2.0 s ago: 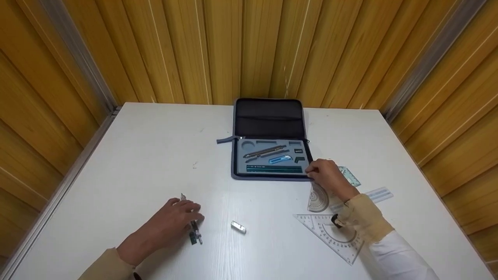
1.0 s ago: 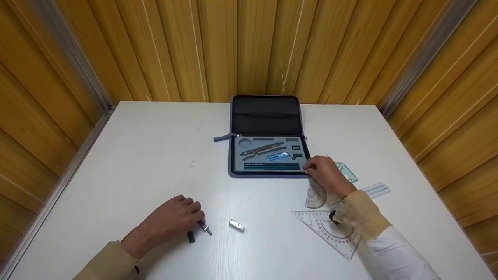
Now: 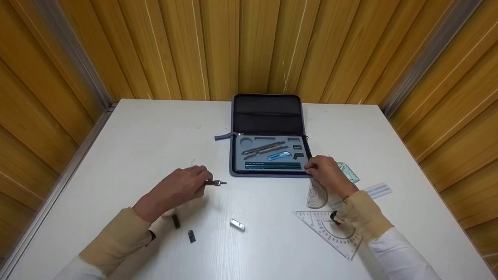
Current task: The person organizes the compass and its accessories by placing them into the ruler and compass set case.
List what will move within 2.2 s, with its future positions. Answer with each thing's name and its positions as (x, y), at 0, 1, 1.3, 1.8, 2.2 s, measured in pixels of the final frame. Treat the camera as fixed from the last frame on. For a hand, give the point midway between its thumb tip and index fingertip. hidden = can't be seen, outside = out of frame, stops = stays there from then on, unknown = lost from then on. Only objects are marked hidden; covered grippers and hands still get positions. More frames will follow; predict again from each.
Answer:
metal drawing compass: (207, 183) (244, 149) (254, 146) (268, 145) (275, 147)
left hand: (211, 186) (248, 152) (258, 150) (271, 148) (276, 150)

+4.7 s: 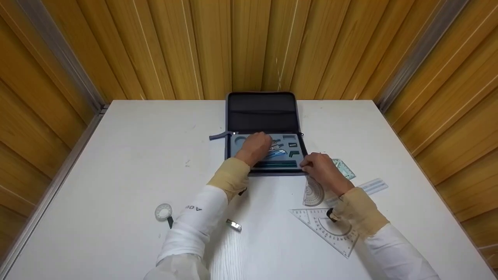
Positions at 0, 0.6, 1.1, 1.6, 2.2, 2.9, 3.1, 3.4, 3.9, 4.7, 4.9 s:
small round clear plastic disc: (163, 212) (163, 212) hidden hidden hidden hidden hidden hidden (178, 197) (218, 158) (224, 153)
left hand: (272, 148) (265, 151) (244, 152) (216, 160) (190, 188) (183, 210) (182, 209) (179, 210) (183, 200) (225, 161) (232, 155)

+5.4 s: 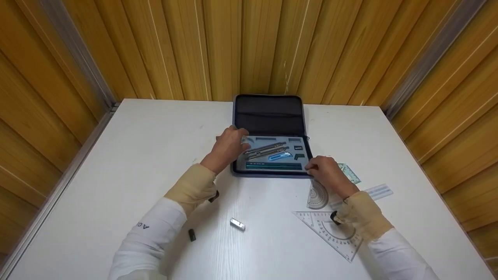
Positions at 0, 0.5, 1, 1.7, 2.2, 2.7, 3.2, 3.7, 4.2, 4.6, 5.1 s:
left hand: (252, 143) (259, 141) (258, 143) (254, 145) (250, 145) (250, 145) (237, 153) (220, 168) (233, 200) (243, 219) (242, 226)

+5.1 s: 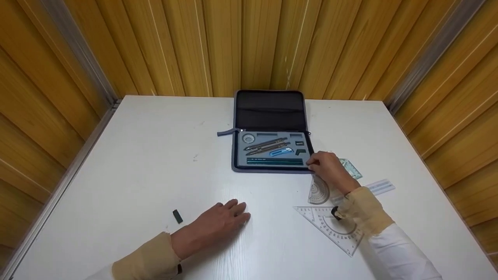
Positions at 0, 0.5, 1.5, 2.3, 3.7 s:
white eraser in a sleeve: hidden hidden (274, 164) (288, 135) (298, 134)
left hand: (243, 221) (242, 222) (279, 169) (294, 140) (298, 134)

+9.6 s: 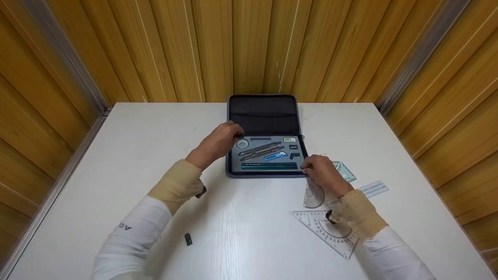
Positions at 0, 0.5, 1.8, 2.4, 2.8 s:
long dark green lead case: (239, 135) (250, 132) (261, 139) stops
left hand: (243, 139) (254, 135) (260, 140) stops

